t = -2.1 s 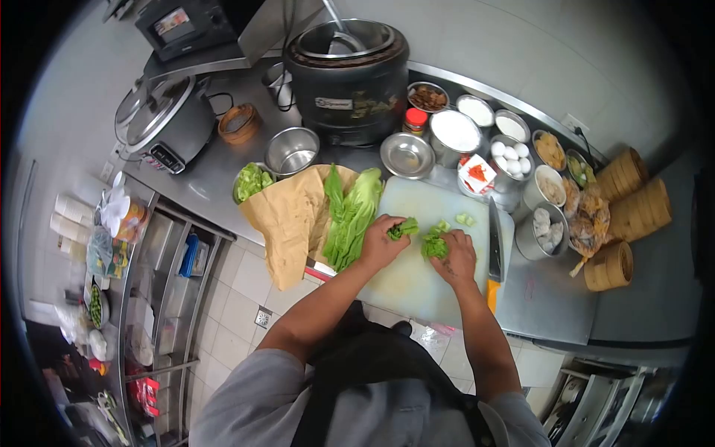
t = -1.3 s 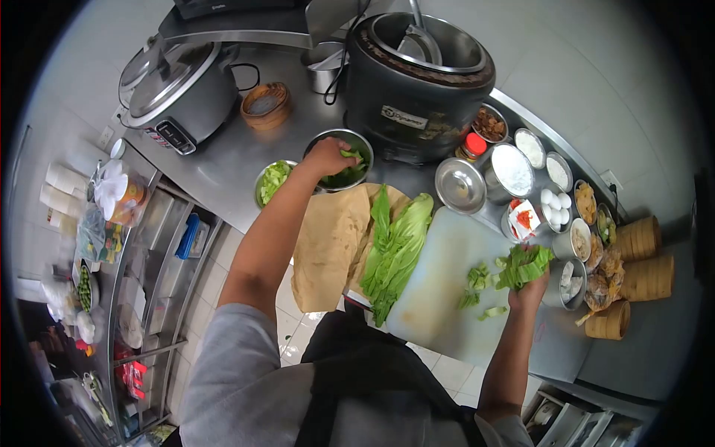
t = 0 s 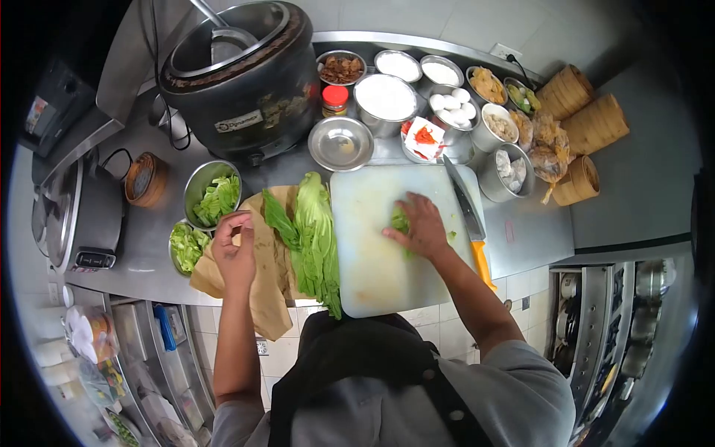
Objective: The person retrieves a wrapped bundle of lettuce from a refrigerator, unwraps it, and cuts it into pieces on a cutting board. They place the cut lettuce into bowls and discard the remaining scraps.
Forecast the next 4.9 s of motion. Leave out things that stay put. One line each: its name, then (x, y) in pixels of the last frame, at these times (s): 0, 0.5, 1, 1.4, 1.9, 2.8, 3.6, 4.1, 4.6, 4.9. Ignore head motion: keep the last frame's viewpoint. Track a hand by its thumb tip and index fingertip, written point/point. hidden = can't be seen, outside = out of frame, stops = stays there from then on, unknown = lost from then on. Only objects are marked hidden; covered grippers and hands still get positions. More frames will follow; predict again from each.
large knife with orange handle: (470, 219) (470, 219) (470, 219) (470, 219) (470, 219) (470, 219) (470, 219) (470, 219) (479, 222) (468, 243)
head of green lettuce: (317, 241) (317, 241) (317, 241) (317, 241) (317, 241) (317, 241) (302, 244) (296, 247) (302, 242) (321, 250)
small pile of lettuce bits: (400, 221) (422, 236) (428, 243) (420, 250) (426, 256) (215, 193) hidden hidden hidden hidden
pale lettuce stem scraps: hidden hidden hidden (423, 234) (491, 231) (539, 304) hidden hidden hidden hidden
left hand: (249, 221)/(249, 216) (412, 238)/(404, 213) (428, 252)/(413, 224) (417, 258)/(412, 233) (419, 260)/(421, 245) (217, 181)/(201, 167) (322, 198)/(288, 186) (300, 203)/(278, 200) (307, 201)/(286, 196) (327, 206)/(309, 189)
right hand: (393, 221)/(406, 197) (446, 240)/(453, 221) (439, 234)/(427, 214) (440, 235)/(425, 229) (499, 240)/(493, 227) (538, 308)/(540, 296) (482, 312)/(484, 314) (520, 277)/(520, 279) (490, 257)/(494, 240) (492, 273)/(490, 255)

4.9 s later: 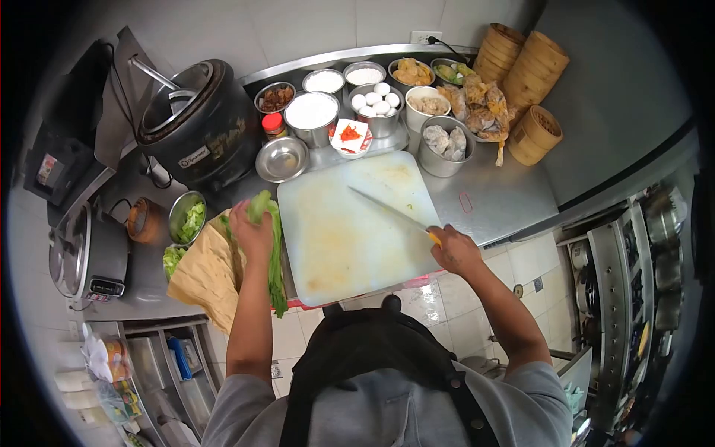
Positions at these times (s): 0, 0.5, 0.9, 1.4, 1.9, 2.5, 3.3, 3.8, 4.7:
large knife with orange handle: (411, 221) (392, 253) (393, 220) (442, 262) (370, 287) (337, 302) (475, 323) (468, 244) (475, 288)
left hand: (264, 210)/(247, 199) (321, 248)/(314, 234) (312, 264)/(298, 249) (323, 256)/(300, 235) (320, 270)/(303, 238) (321, 275)/(302, 241) (423, 260)/(420, 232) (428, 250)/(422, 227) (411, 248)/(402, 225)
right hand: (440, 245)/(436, 228) (414, 280)/(412, 261) (425, 242)/(417, 226) (454, 277)/(454, 290) (377, 304)/(382, 316) (341, 315)/(348, 327) (480, 332)/(472, 341) (471, 254)/(474, 243) (478, 299)/(474, 307)

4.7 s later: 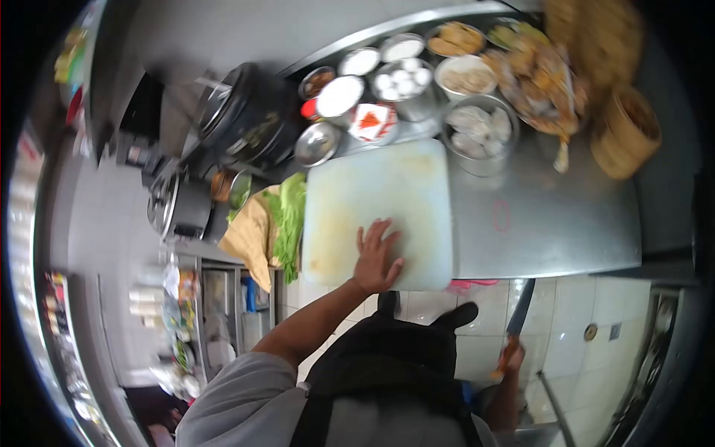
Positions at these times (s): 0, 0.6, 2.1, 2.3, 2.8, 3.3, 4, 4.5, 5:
large knife with orange handle: (517, 321) (532, 330) (374, 207) (369, 213) (362, 215) (372, 211) (362, 223) (352, 234) (358, 228)
head of green lettuce: (289, 223) (291, 215) (320, 236) (318, 237) (316, 241) (317, 242) (303, 244) stops
left hand: (401, 259)/(395, 230) (291, 204)/(275, 196) (341, 237)/(325, 212) (339, 237)/(324, 213) (338, 228)/(328, 209) (341, 231)/(330, 211) (319, 229)/(311, 215) (330, 228)/(326, 213) (332, 229)/(330, 214)
right hand: (513, 335)/(505, 342) (498, 362)/(501, 364) (354, 244)/(369, 234) (362, 247)/(376, 243) (350, 240)/(365, 236) (363, 236)/(376, 230) (345, 248)/(360, 243) (344, 257)/(352, 259) (348, 244)/(357, 243)

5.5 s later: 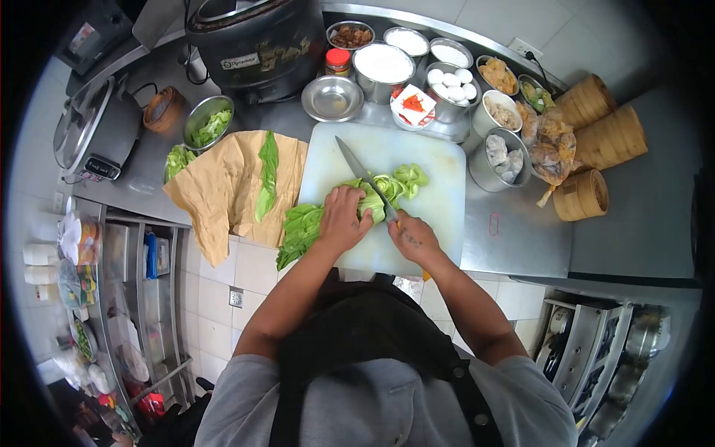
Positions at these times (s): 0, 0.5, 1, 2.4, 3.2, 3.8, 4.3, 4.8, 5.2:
large knife with orange handle: (380, 198) (455, 219) (449, 226) (433, 187) stops
head of green lettuce: (326, 220) (361, 215) (361, 215) (361, 215) (361, 215) (361, 215) (361, 215) (361, 215) (355, 205)
lettuce stem end pieces: (410, 178) (410, 178) (409, 149) (478, 328) (461, 336) (481, 291) hidden hidden hidden
lettuce core piece: hidden hidden hidden hidden (395, 162) (431, 228) (478, 313) hidden hidden
left hand: (366, 209)/(363, 192) (402, 176)/(398, 153) (421, 151)/(410, 137) (387, 196)/(391, 177) (393, 155)/(396, 155) (428, 221)/(438, 216) (479, 319)/(483, 304) (424, 252)/(429, 235) (361, 216)/(353, 185)
right hand: (392, 221)/(399, 221) (463, 244)/(466, 248) (460, 253)/(463, 255) (492, 323)/(483, 319) (475, 330)/(465, 328) (499, 298)/(482, 295) (487, 301)/(475, 296) (492, 276)/(476, 271) (462, 239)/(472, 228)

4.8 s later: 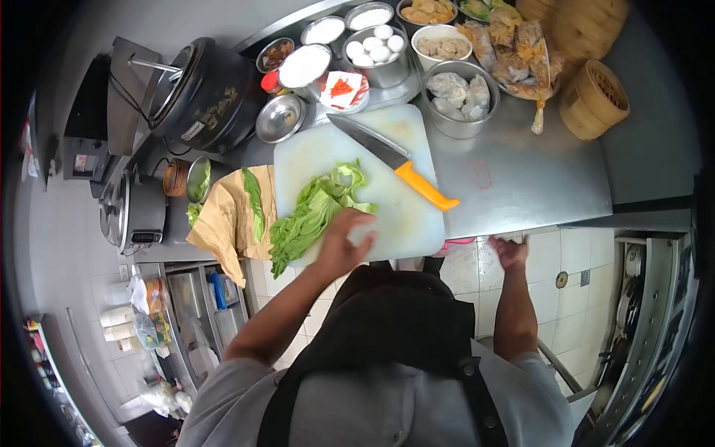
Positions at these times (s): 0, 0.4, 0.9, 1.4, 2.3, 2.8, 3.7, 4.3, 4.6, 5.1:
large knife with orange handle: (394, 161) (394, 161) (377, 175) (344, 232) (346, 200) (332, 234) (346, 198) (334, 219) (324, 203) (320, 213)
head of green lettuce: (312, 217) (306, 208) (291, 215) (293, 221) (299, 216) (297, 221) (313, 208) (323, 203) (314, 199) (326, 198)
left hand: (373, 234)/(369, 217) (312, 216)/(295, 192) (291, 217)/(284, 206) (305, 213)/(300, 202) (299, 221)/(290, 206) (301, 222)/(295, 209) (317, 228)/(301, 204) (308, 217)/(303, 206) (294, 222)/(287, 210) (301, 228)/(296, 216)
right hand: (522, 232)/(504, 230) (410, 209)/(414, 193) (374, 205)/(387, 198) (340, 261)/(354, 262) (347, 221)/(357, 218) (332, 262)/(345, 262) (348, 219)/(360, 217) (338, 241)/(348, 238) (328, 221)/(338, 220) (327, 235)/(337, 233)

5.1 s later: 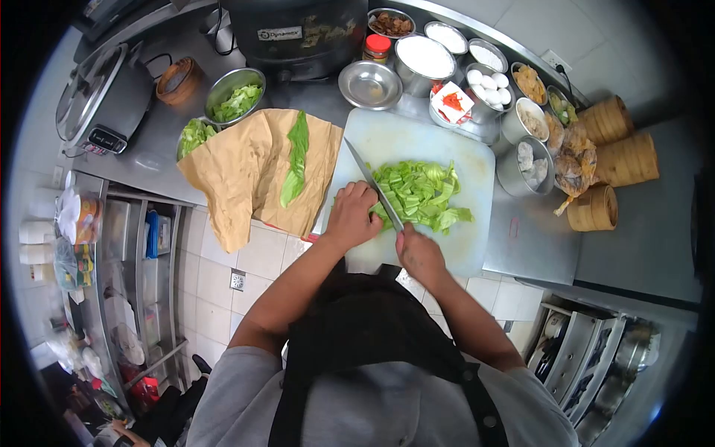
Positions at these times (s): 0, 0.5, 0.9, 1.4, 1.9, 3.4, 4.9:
large knife with orange handle: (387, 206) (383, 229) (380, 229) (368, 218) (458, 173) (441, 153) (441, 153)
head of green lettuce: (411, 196) (407, 197) (399, 200) (409, 197) (416, 201) (440, 198) (219, 94)
dark green lettuce leaf tips: hidden hidden hidden (354, 231) (337, 217) hidden hidden
left hand: (372, 215)/(373, 200) (360, 219)/(360, 206) (346, 233)/(346, 208) (349, 233)/(352, 216) (343, 209)/(340, 193) (414, 226)/(399, 181) (218, 88)/(223, 68)
right hand: (401, 234)/(407, 234) (394, 261)/(402, 262) (390, 258)/(400, 258) (376, 239)/(383, 241) (475, 198)/(484, 187) (476, 291)/(471, 291) (429, 180)/(432, 167)

